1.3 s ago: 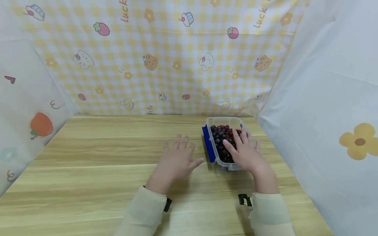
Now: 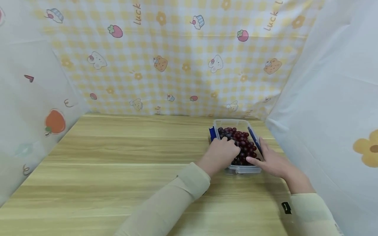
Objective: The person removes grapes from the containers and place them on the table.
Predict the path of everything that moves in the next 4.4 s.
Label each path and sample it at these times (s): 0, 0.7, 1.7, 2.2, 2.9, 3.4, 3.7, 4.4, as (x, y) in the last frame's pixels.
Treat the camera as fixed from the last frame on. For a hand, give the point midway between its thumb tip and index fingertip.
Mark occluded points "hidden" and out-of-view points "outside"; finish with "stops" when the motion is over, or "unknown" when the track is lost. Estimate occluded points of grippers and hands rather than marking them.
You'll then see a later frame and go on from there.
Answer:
black grape bunch: (226, 135) (220, 135) (228, 143) (226, 134) (219, 122) (206, 116) (199, 113) (191, 120)
left hand: (232, 156) (233, 156) (228, 137) (228, 126) (226, 107) (211, 99) (202, 99) (190, 107)

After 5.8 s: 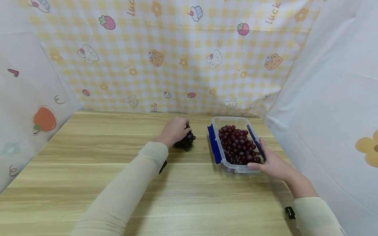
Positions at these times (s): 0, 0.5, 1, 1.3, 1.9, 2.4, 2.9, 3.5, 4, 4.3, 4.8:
red grape bunch: (242, 153) (242, 153) (242, 153) (242, 153) (242, 153) (242, 153) (242, 153) (242, 153) (242, 153) (242, 153) (257, 165)
left hand: (187, 129) (181, 126) (181, 128) (182, 127) (191, 125) (213, 130) (235, 141) (249, 161) (250, 163) (253, 165) (251, 163)

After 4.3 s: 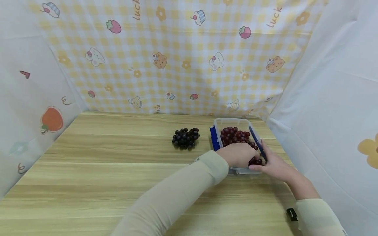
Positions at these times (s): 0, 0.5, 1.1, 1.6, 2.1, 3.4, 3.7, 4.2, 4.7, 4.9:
red grape bunch: (253, 160) (254, 159) (252, 159) (252, 158) (249, 157) (243, 148) (243, 144) (242, 138) (248, 130) (245, 126)
left hand: (255, 166) (252, 164) (250, 163) (249, 162) (247, 157) (248, 138) (248, 134) (246, 130) (251, 121) (248, 116)

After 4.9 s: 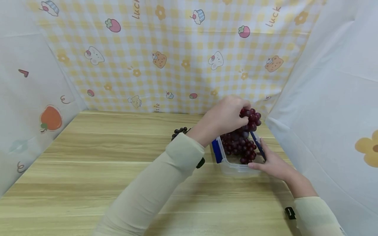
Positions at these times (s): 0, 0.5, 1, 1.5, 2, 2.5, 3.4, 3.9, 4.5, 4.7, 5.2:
red grape bunch: (245, 123) (232, 126) (220, 132) (208, 129) (192, 126) (170, 121) (139, 126) (131, 128) (129, 135) stops
left hand: (247, 115) (234, 115) (221, 120) (208, 119) (192, 115) (168, 111) (139, 116) (128, 120) (124, 129) (124, 130) (119, 131)

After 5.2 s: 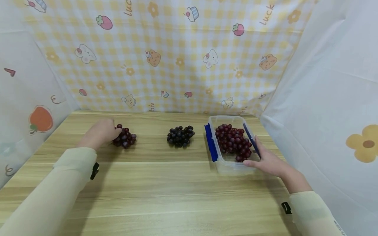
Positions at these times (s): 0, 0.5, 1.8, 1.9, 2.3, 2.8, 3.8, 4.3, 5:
red grape bunch: (123, 137) (123, 138) (130, 133) (131, 134) (133, 135) (129, 134) (125, 134) stops
left hand: (112, 132) (111, 144) (114, 134) (116, 131) (132, 127) (129, 133) (149, 131) (180, 131) (217, 131)

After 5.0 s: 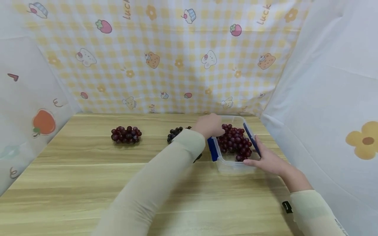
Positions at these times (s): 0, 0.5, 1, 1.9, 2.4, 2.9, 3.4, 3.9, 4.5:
red grape bunch: (234, 141) (234, 141) (234, 141) (236, 147) (234, 147) (236, 146) (234, 143) (232, 138) (236, 132)
left hand: (217, 131) (238, 134) (236, 143) (236, 146) (237, 144) (239, 140) (239, 135) (238, 128) (239, 122)

